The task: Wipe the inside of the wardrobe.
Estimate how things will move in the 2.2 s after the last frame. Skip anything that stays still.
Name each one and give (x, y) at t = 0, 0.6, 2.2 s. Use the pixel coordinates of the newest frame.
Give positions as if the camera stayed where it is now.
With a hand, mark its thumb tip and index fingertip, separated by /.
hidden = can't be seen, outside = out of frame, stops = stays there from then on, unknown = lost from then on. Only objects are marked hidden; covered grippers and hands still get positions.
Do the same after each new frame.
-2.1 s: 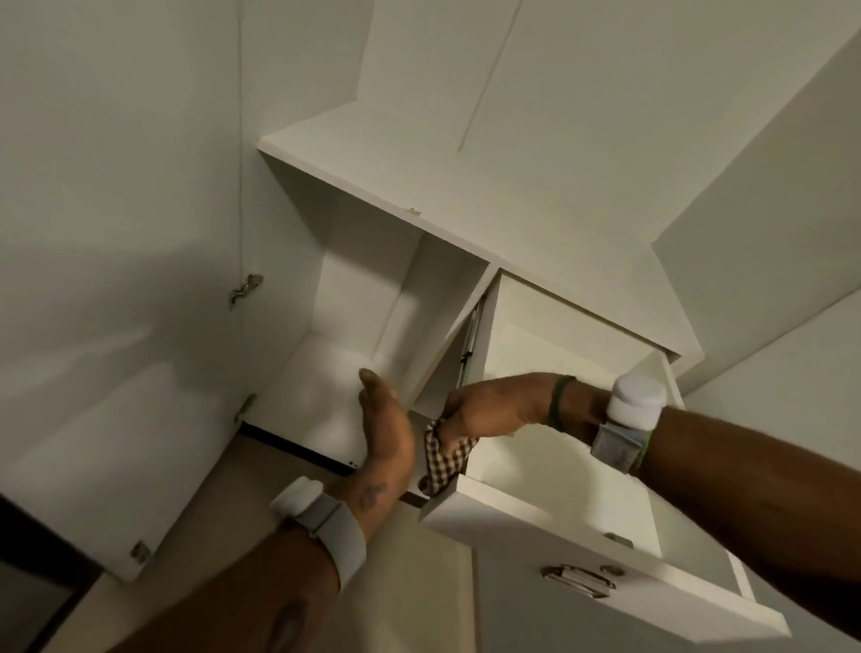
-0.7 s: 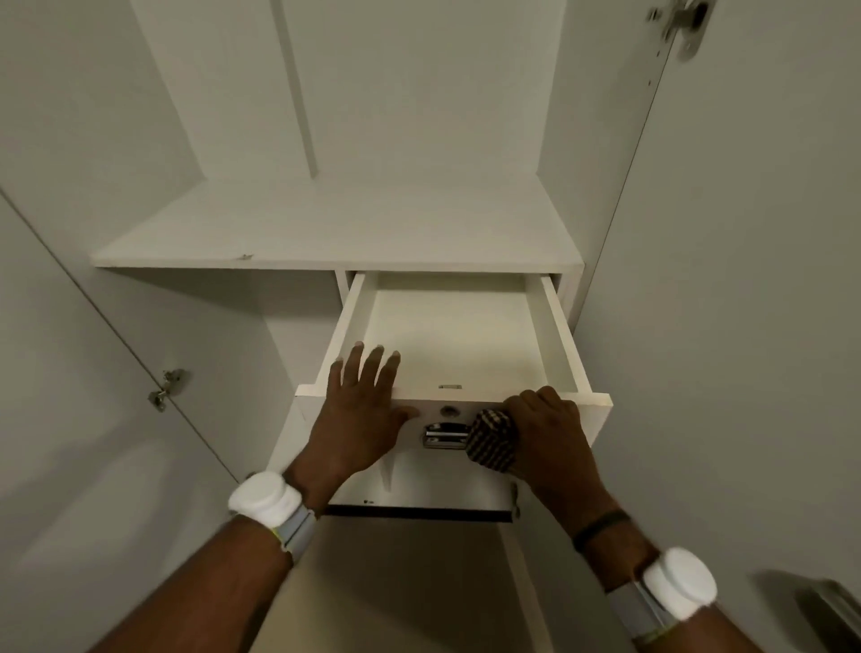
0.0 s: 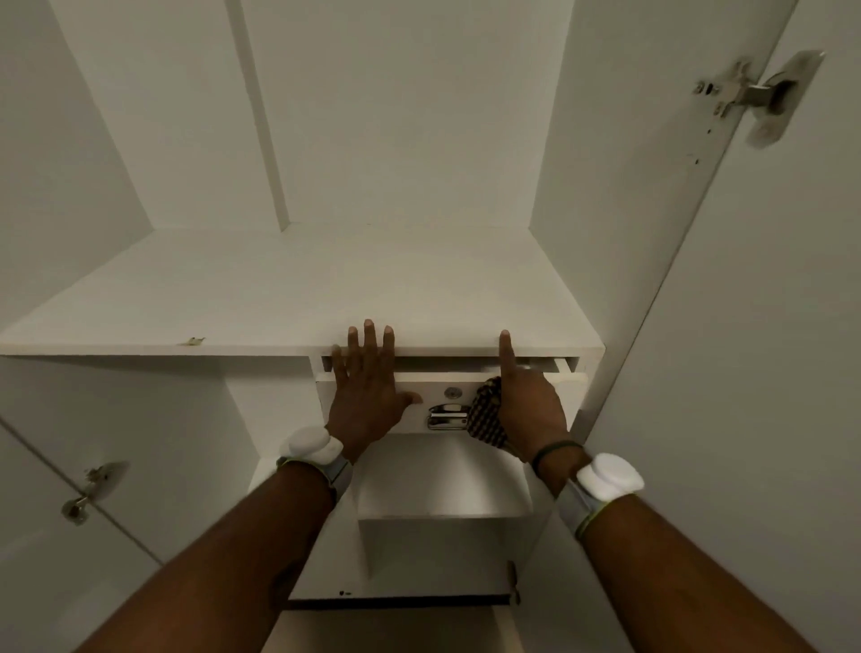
checkered cloth: (487, 413) (481, 391) (450, 466)
white drawer with metal handle: (452, 401) (453, 387) (452, 339)
left hand: (422, 398)/(388, 334) (419, 372)/(386, 339) (415, 487)/(406, 464)
right hand: (508, 390)/(512, 329) (496, 393)/(504, 336) (445, 487)/(444, 472)

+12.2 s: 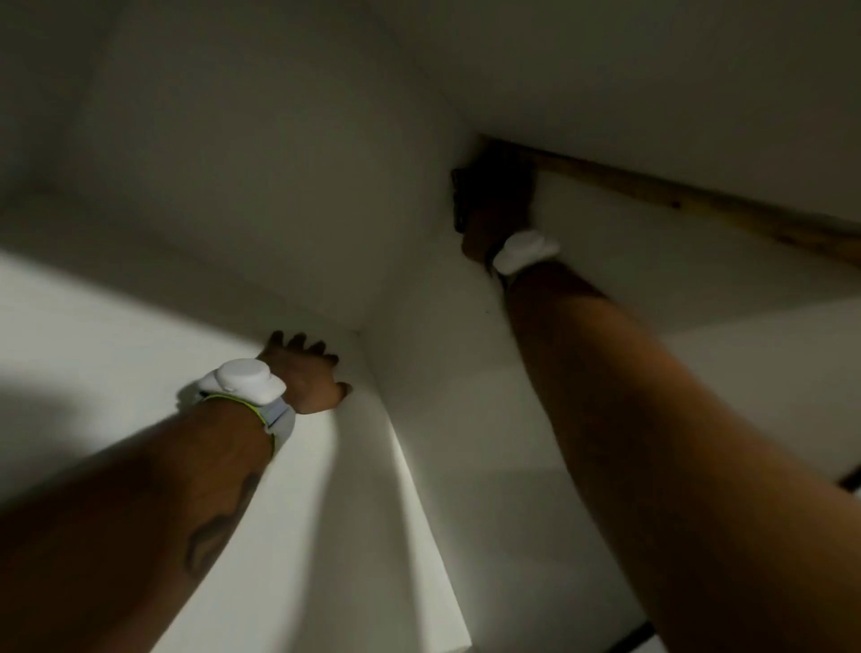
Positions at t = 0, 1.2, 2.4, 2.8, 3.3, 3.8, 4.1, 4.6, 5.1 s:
checkered cloth: (494, 182) (536, 218) (493, 357) (461, 428) (645, 285) (555, 440) (592, 502) (527, 415) (716, 318)
left hand: (351, 381)/(337, 350) (358, 396)/(345, 365) (385, 452)/(392, 421) (387, 454)/(392, 428) (388, 465)/(411, 394) (405, 467)/(435, 385) (422, 468)/(455, 384) (436, 463)/(467, 381) (462, 476)/(500, 397)
right hand: (461, 213)/(473, 181) (506, 247)/(501, 211) (475, 385)/(463, 356) (441, 446)/(447, 421) (629, 352)/(621, 341) (553, 540)/(536, 456) (580, 624)/(561, 524) (515, 478)/(487, 409) (711, 392)/(656, 337)

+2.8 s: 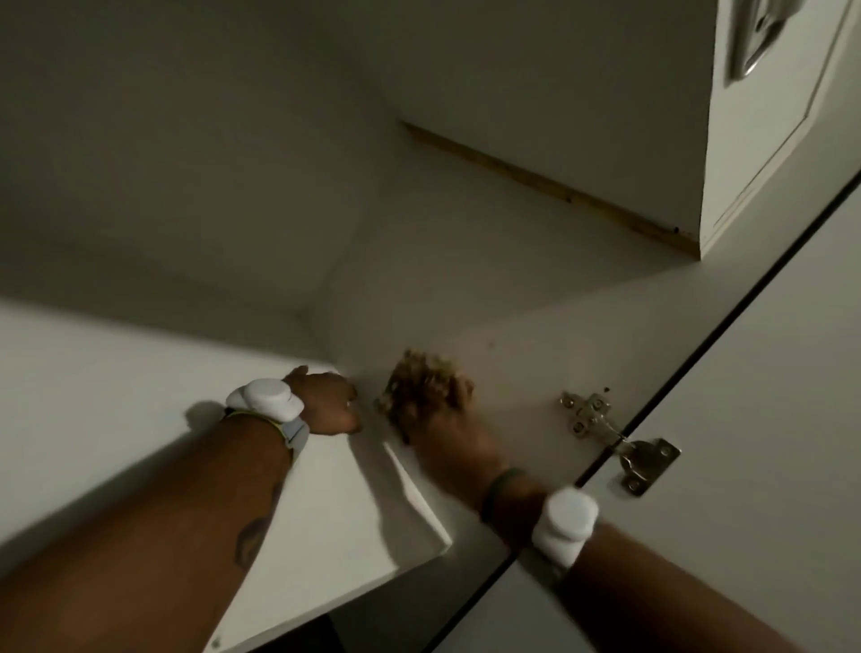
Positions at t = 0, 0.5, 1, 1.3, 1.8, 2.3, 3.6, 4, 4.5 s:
checkered cloth: (424, 388) (552, 265) (499, 386) (528, 424) (478, 371) (599, 289) (120, 288) (17, 249) (86, 146)
left hand: (362, 420)/(357, 398) (364, 428)/(371, 366) (378, 427)/(393, 356) (394, 425)/(411, 353) (406, 419)/(423, 350) (429, 425)/(454, 359) (89, 234)/(59, 227) (110, 288)/(53, 272) (85, 191)/(68, 181)
right hand: (411, 405)/(410, 384) (545, 316)/(538, 306) (506, 454)/(487, 399) (528, 502)/(508, 444) (476, 418)/(447, 371) (598, 339)/(562, 304) (143, 283)/(127, 259) (121, 281)/(129, 274) (93, 281)/(100, 279)

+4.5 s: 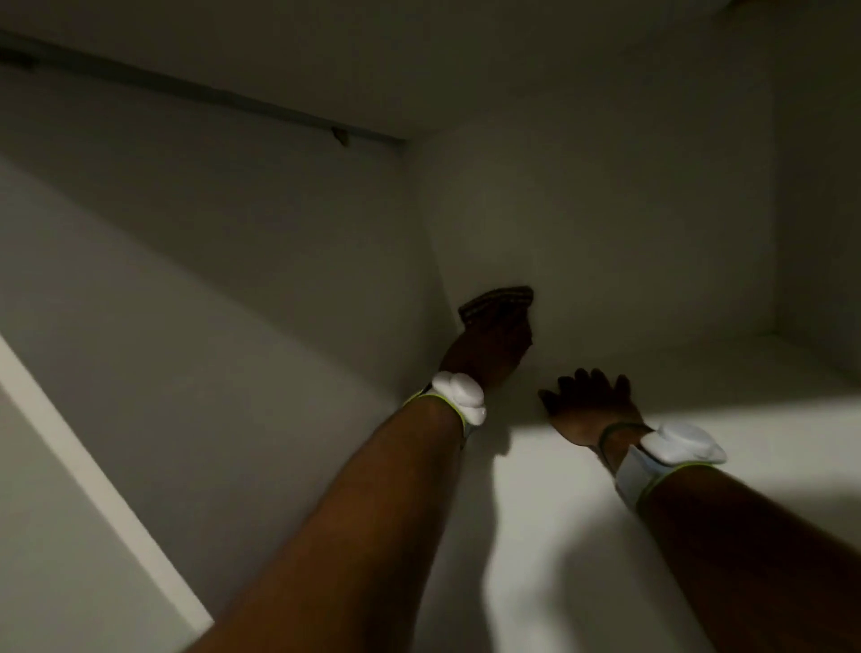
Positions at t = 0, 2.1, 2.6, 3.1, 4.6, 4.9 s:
checkered cloth: (496, 310) hidden (413, 377) (398, 384) (433, 441) (270, 186)
right hand: (545, 393)/(557, 385) (506, 425)/(513, 399) (491, 438)/(501, 408) (439, 475)/(451, 435) (488, 449)/(476, 425) (474, 464)/(473, 444)

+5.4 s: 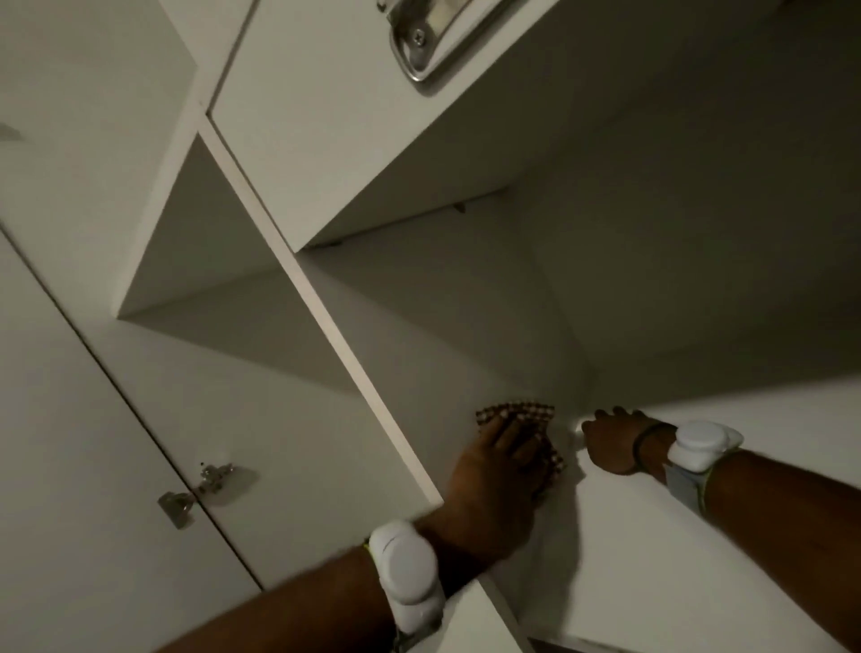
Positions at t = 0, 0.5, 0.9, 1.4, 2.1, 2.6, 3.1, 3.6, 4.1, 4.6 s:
checkered cloth: (525, 438) (461, 353) (488, 421) (514, 491) (410, 349) (530, 571) (328, 251) (524, 568) (590, 473) (664, 383)
left hand: (538, 492)/(545, 465) (477, 413)/(490, 372) (501, 470)/(515, 433) (516, 574)/(537, 512) (413, 410)/(420, 360) (538, 621)/(526, 566) (356, 302)/(306, 255) (529, 626)/(524, 568) (631, 496)/(630, 463) (639, 411)/(640, 415)
right hand: (593, 442)/(592, 424) (567, 450)/(585, 425) (574, 450)/(587, 424) (577, 434)/(593, 421) (572, 442)/(591, 416) (571, 442)/(586, 423) (575, 445)/(591, 419) (576, 435)/(576, 419) (621, 393)/(622, 386) (663, 336)/(650, 335)

